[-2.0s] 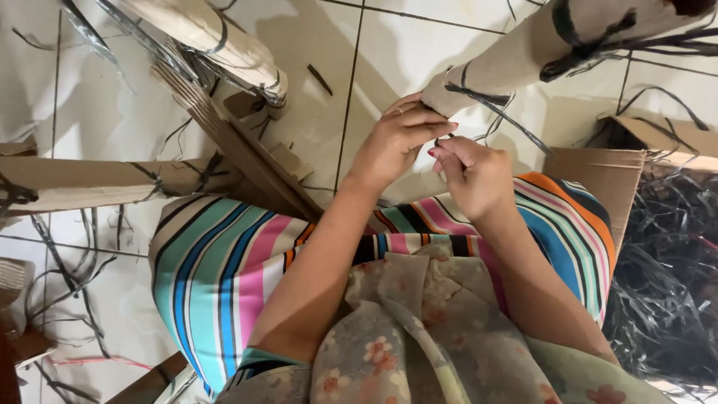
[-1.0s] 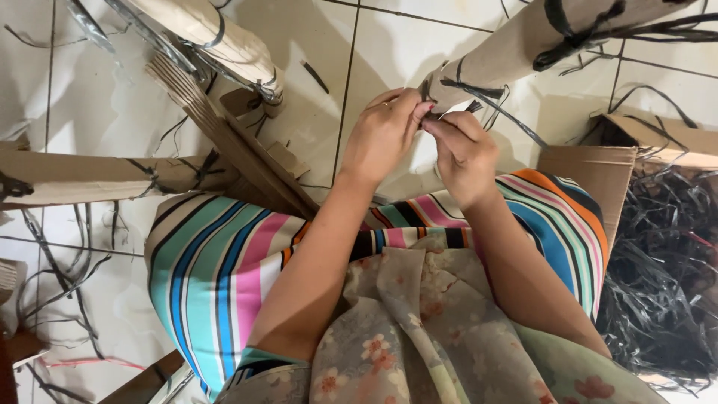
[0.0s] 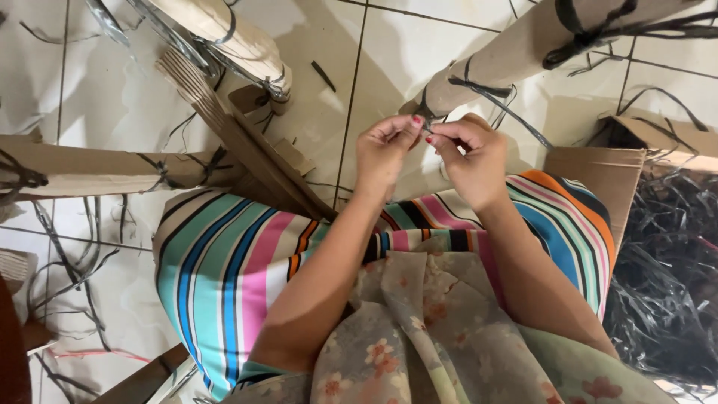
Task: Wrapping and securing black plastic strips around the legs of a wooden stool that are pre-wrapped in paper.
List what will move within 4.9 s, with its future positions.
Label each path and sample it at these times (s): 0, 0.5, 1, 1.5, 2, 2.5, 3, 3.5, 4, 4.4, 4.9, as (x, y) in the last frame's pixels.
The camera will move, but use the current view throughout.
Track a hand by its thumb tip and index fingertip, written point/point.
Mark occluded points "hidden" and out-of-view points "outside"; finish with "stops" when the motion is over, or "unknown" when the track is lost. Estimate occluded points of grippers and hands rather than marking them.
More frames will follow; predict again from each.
short black plastic strip: (426, 123) (424, 121) (430, 108) (428, 108) (437, 109) (434, 113) (438, 115) (438, 123) (439, 121) (439, 120) (437, 116)
left hand: (420, 120)/(418, 119) (384, 86)/(394, 88) (379, 71)/(375, 67) (393, 81)/(381, 66) (424, 93)/(430, 110) (428, 122)/(426, 116) (429, 124)/(431, 119) (440, 118)/(432, 114) (439, 121)/(434, 110) (438, 126)/(432, 115) (436, 124)/(415, 101)
right hand: (433, 134)/(435, 132) (422, 153)/(426, 162) (468, 124)/(460, 123) (465, 119)/(454, 118) (455, 116)/(461, 127) (452, 122)/(458, 135) (457, 132)/(453, 135) (433, 154)/(427, 158) (434, 139)/(441, 126) (454, 128)/(451, 130) (439, 120)/(443, 119)

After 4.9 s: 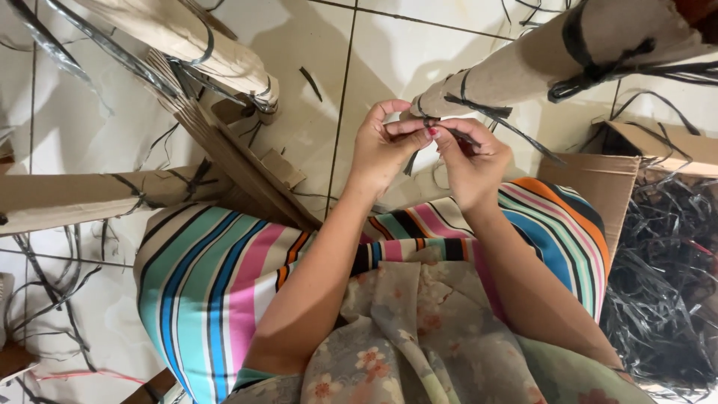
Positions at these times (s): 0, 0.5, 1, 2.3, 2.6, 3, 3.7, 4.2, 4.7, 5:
left hand: (430, 132)/(408, 106) (427, 130)/(406, 105) (426, 129)/(399, 106) (422, 125)/(393, 98) (425, 125)/(394, 101) (425, 124)/(397, 102) (427, 126)/(394, 97) (416, 130)/(383, 111) (400, 117)/(369, 105) (390, 125)/(379, 111)
right hand: (433, 129)/(438, 128) (437, 129)/(435, 129) (445, 120)/(438, 122) (430, 129)/(429, 121) (432, 132)/(429, 126) (435, 123)/(433, 124) (436, 128)/(436, 132) (454, 126)/(454, 121) (469, 122)/(460, 124) (507, 128)/(508, 119)

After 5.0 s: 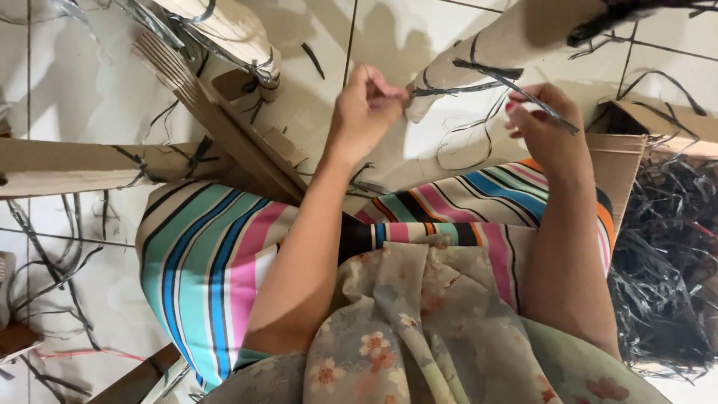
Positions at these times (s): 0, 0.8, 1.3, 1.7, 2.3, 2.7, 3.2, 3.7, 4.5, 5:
short black plastic strip: (435, 91) hidden hidden hidden hidden hidden (487, 65) stops
black plastic strip: hidden hidden hidden hidden (708, 218) (541, 194) (409, 141) (433, 120) (490, 118) (497, 119)
long black plastic strip: hidden hidden hidden hidden outside (533, 130) (352, 93) (362, 100) (419, 114) (413, 151)
left hand: (395, 106)/(383, 91) (488, 264)/(501, 244) (632, 291)/(636, 299) (640, 278)/(645, 281) (653, 225)/(649, 188) (504, 176)/(508, 182) (369, 96)/(394, 99) (374, 94)/(376, 106) (414, 162)/(420, 113) (435, 179)/(435, 139)
right hand: (512, 109)/(513, 99) (522, 216)/(520, 212) (638, 268)/(634, 258) (627, 250)/(648, 228) (709, 257)/(679, 234) (556, 220)/(543, 195) (438, 162)/(434, 155) (488, 117)/(477, 116) (545, 81)/(525, 95) (555, 90)/(540, 88)

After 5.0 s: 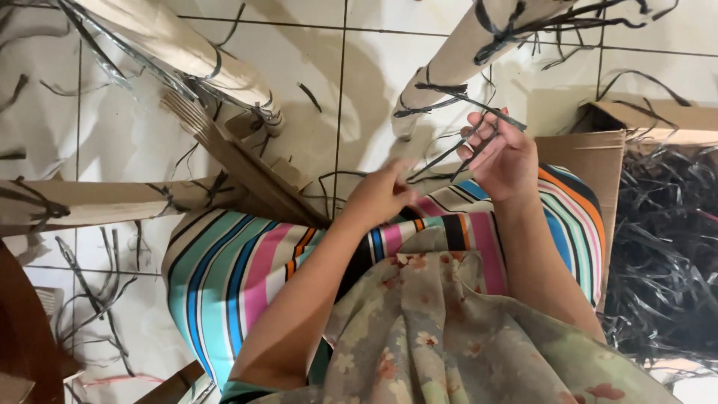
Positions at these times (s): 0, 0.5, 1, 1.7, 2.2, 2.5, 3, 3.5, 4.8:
black plastic strip: (462, 144) (465, 167) (430, 147) (512, 105) (471, 99) (453, 99) (420, 110) (403, 122) (414, 146)
left hand: (416, 200)/(415, 166) (445, 187)/(447, 167) (390, 135)/(403, 151) (386, 152)/(381, 137) (375, 139)/(366, 120) (369, 125)/(369, 95) (399, 132)/(403, 116) (384, 161)/(389, 171) (413, 155)/(419, 152)
right hand: (506, 115)/(491, 115) (481, 115)/(464, 115) (447, 155)/(446, 146) (531, 118)/(533, 114) (473, 103)/(474, 98) (462, 106)/(459, 110) (451, 115)/(445, 100) (443, 121)/(442, 128) (415, 178)/(423, 180)

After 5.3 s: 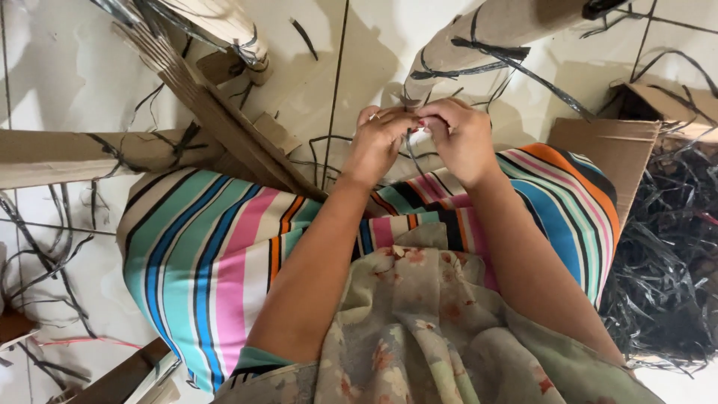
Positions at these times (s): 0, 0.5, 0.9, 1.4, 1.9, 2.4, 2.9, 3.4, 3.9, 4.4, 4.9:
black plastic strip: (415, 126) (404, 105) (411, 115) (414, 116) (417, 104) (417, 99) (418, 96) (421, 93) (434, 97) (433, 102) (431, 110)
left hand: (406, 130)/(417, 130) (408, 107)/(403, 91) (387, 111)/(379, 82) (365, 105)/(377, 105) (413, 107)/(407, 100) (403, 108)/(395, 116) (398, 112)/(390, 122) (415, 104)/(413, 99) (428, 104)/(427, 100) stops
right hand: (425, 117)/(416, 118) (412, 126)/(405, 132) (427, 139)/(415, 130) (434, 122)/(424, 118) (440, 107)/(436, 125) (448, 113)/(444, 113) (444, 94)/(441, 89) (445, 94)/(439, 94) (463, 103)/(461, 103) (457, 123)/(443, 119) (457, 119)/(449, 107)

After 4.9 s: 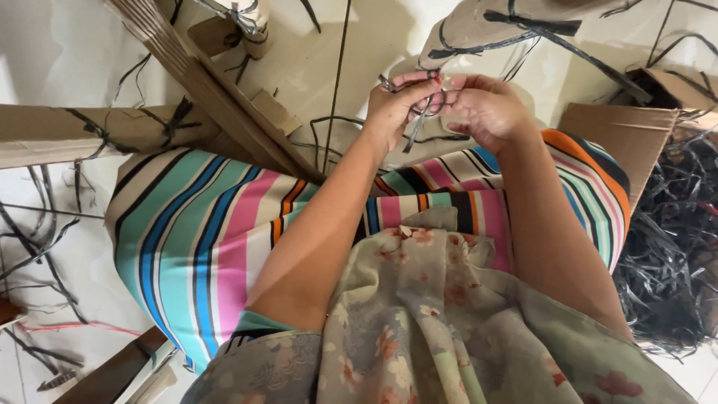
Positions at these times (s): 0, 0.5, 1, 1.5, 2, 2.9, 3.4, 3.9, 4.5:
black plastic strip: (432, 88) (435, 80) (431, 77) (427, 72) (427, 72) (429, 72) (432, 70) (427, 64) (414, 65)
long black plastic strip: (406, 138) (406, 138) (406, 138) (406, 138) (406, 138) (406, 138) (406, 138) (406, 138) (360, 144)
left hand: (434, 85)/(433, 77) (435, 88)/(432, 78) (429, 85)/(430, 76) (429, 88)/(430, 79) (426, 87)/(430, 80) (418, 97)/(428, 77) (412, 96)/(425, 84) (409, 118)/(412, 105) (394, 223)/(397, 212)
right hand: (459, 98)/(451, 85) (469, 83)/(459, 75) (474, 77)/(456, 64) (442, 81)/(439, 74) (444, 77)/(456, 66) (442, 84)/(450, 56) (443, 82)/(446, 61) (443, 88)/(440, 73) (392, 134)/(396, 126)

